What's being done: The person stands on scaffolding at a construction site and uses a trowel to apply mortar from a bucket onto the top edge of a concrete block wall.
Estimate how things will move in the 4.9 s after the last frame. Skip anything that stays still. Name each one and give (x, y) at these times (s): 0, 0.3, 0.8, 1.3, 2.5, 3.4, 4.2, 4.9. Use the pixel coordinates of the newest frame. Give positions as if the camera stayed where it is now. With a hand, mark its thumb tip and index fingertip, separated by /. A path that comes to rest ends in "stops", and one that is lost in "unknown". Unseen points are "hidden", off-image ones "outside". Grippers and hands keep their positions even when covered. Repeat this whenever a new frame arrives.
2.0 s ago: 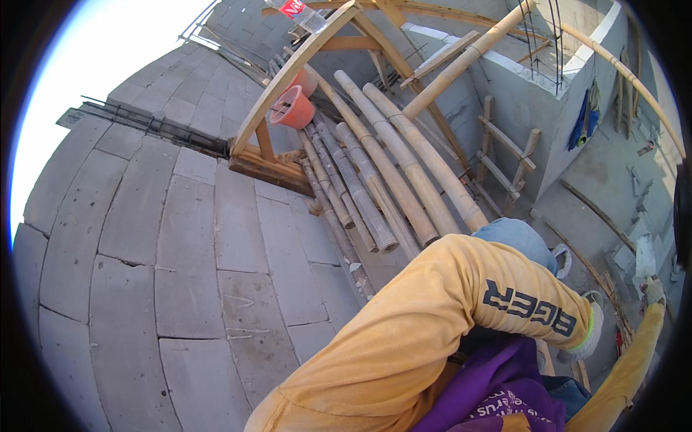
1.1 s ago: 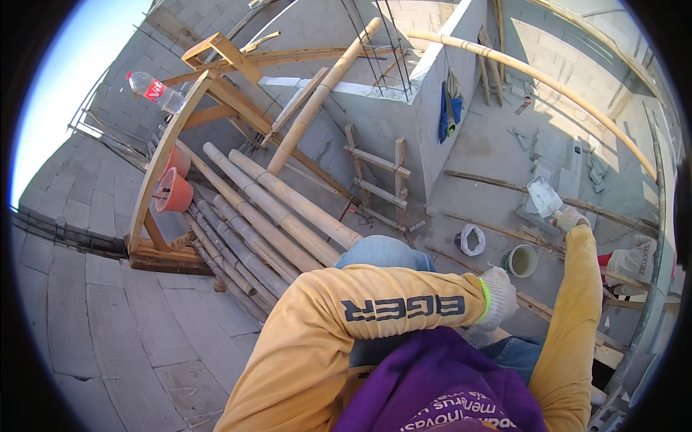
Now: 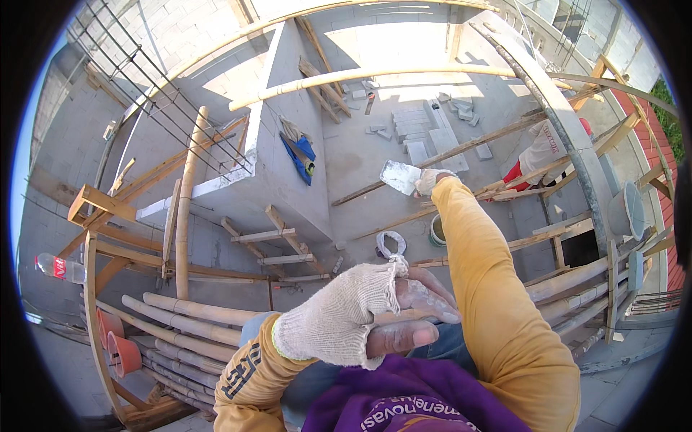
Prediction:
metal trowel: (403, 178) (405, 179) (411, 174) (403, 179) (406, 175) (410, 178) (415, 170) (415, 178)
left hand: (434, 344)/(452, 313) outside outside outside/(447, 429) (352, 277)/(346, 238) (392, 302)/(377, 279) (399, 280)/(397, 262) (391, 289)/(381, 271)
right hand: (416, 186)/(421, 189) (419, 184)/(424, 193) (427, 190)/(429, 192) (420, 191)/(422, 192) (421, 189)/(427, 192) (425, 185)/(433, 196) (432, 174)/(434, 178) (430, 185)/(440, 194)

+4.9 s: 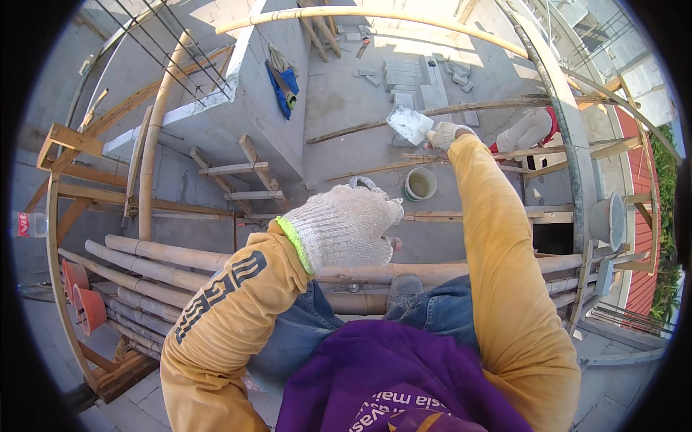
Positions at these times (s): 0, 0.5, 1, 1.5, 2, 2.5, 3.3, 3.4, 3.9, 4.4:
metal trowel: (412, 125) (392, 126) (419, 116) (404, 125) (403, 123) (407, 124) (405, 128) stops
left hand: (390, 244)/(378, 221) (388, 249)/(378, 232) (406, 225)/(400, 211) (389, 263)/(382, 228) (393, 270)/(375, 239) (393, 266)/(381, 235) (385, 257)/(382, 235) (387, 256)/(381, 234) (392, 256)/(382, 235) (391, 245)/(376, 225)
right hand: (427, 136)/(435, 147) (409, 136)/(416, 145) (442, 119)/(445, 124) (416, 141)/(422, 140) (419, 145)/(423, 138) (419, 146)/(426, 140) (419, 138)/(422, 147) (418, 139)/(420, 146) (418, 137)/(420, 147) (413, 147)/(418, 144)

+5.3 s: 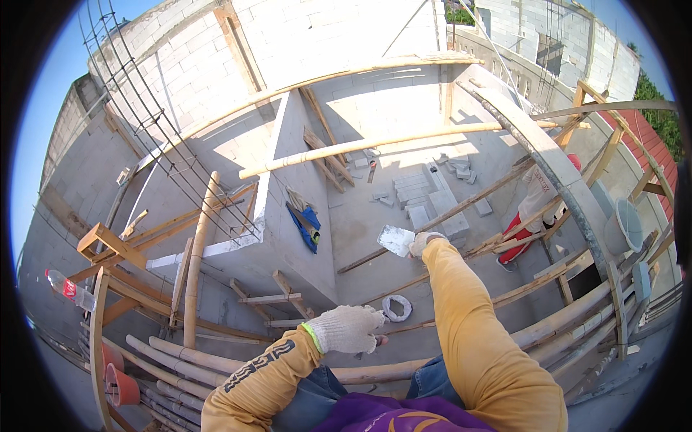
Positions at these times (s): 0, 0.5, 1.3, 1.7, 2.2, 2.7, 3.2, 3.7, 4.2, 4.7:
left hand: (367, 340)/(370, 327) (379, 344)/(375, 328) (388, 343)/(385, 330) (387, 344)/(385, 331) (380, 343)/(378, 330) stops
right hand: (412, 255)/(416, 251) (415, 251)/(419, 253) (419, 242)/(429, 250) (422, 246)/(429, 252) (419, 257)/(422, 251) (416, 252)/(420, 255) (418, 250)/(423, 255) (417, 260)/(423, 252) (418, 248)/(421, 255) (419, 248)/(422, 256)

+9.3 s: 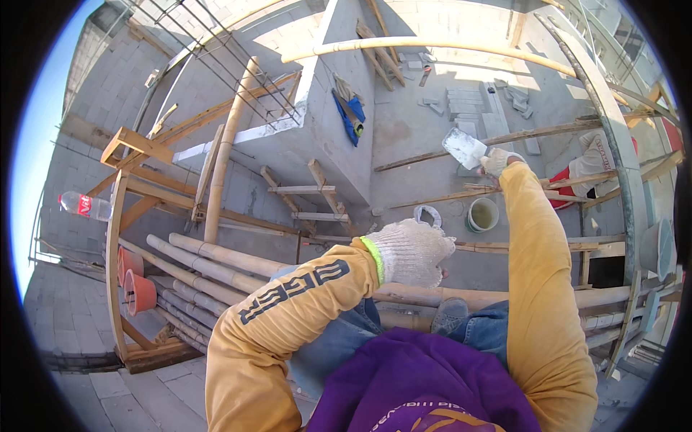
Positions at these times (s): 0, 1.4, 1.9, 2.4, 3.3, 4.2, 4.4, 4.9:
left hand: (437, 273)/(431, 254) (442, 275)/(446, 260) (444, 276)/(438, 256) stops
right hand: (480, 166)/(483, 173) (496, 164)/(499, 174) (491, 170)/(494, 177) (484, 169)/(486, 163) (487, 174)/(489, 180) (484, 177)/(488, 175) (488, 169)/(489, 179) (487, 167)/(488, 179)

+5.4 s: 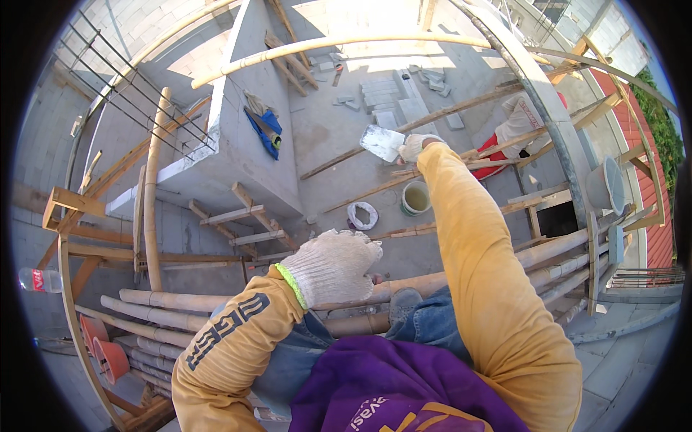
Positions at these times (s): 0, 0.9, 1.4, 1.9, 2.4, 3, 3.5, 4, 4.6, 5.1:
left hand: (376, 279)/(362, 258) (373, 282)/(362, 263) (373, 283)/(362, 264) (371, 282)/(360, 262) (373, 285)/(355, 263) (357, 279)/(356, 262) (355, 278)/(356, 261) (358, 277)/(355, 260) (364, 278)/(358, 258) (364, 279)/(355, 260)
right hand: (399, 163)/(405, 155) (403, 150)/(413, 161) (404, 149)/(412, 161) (402, 149)/(411, 161) (399, 156)/(405, 156) (400, 163)/(402, 155) stops

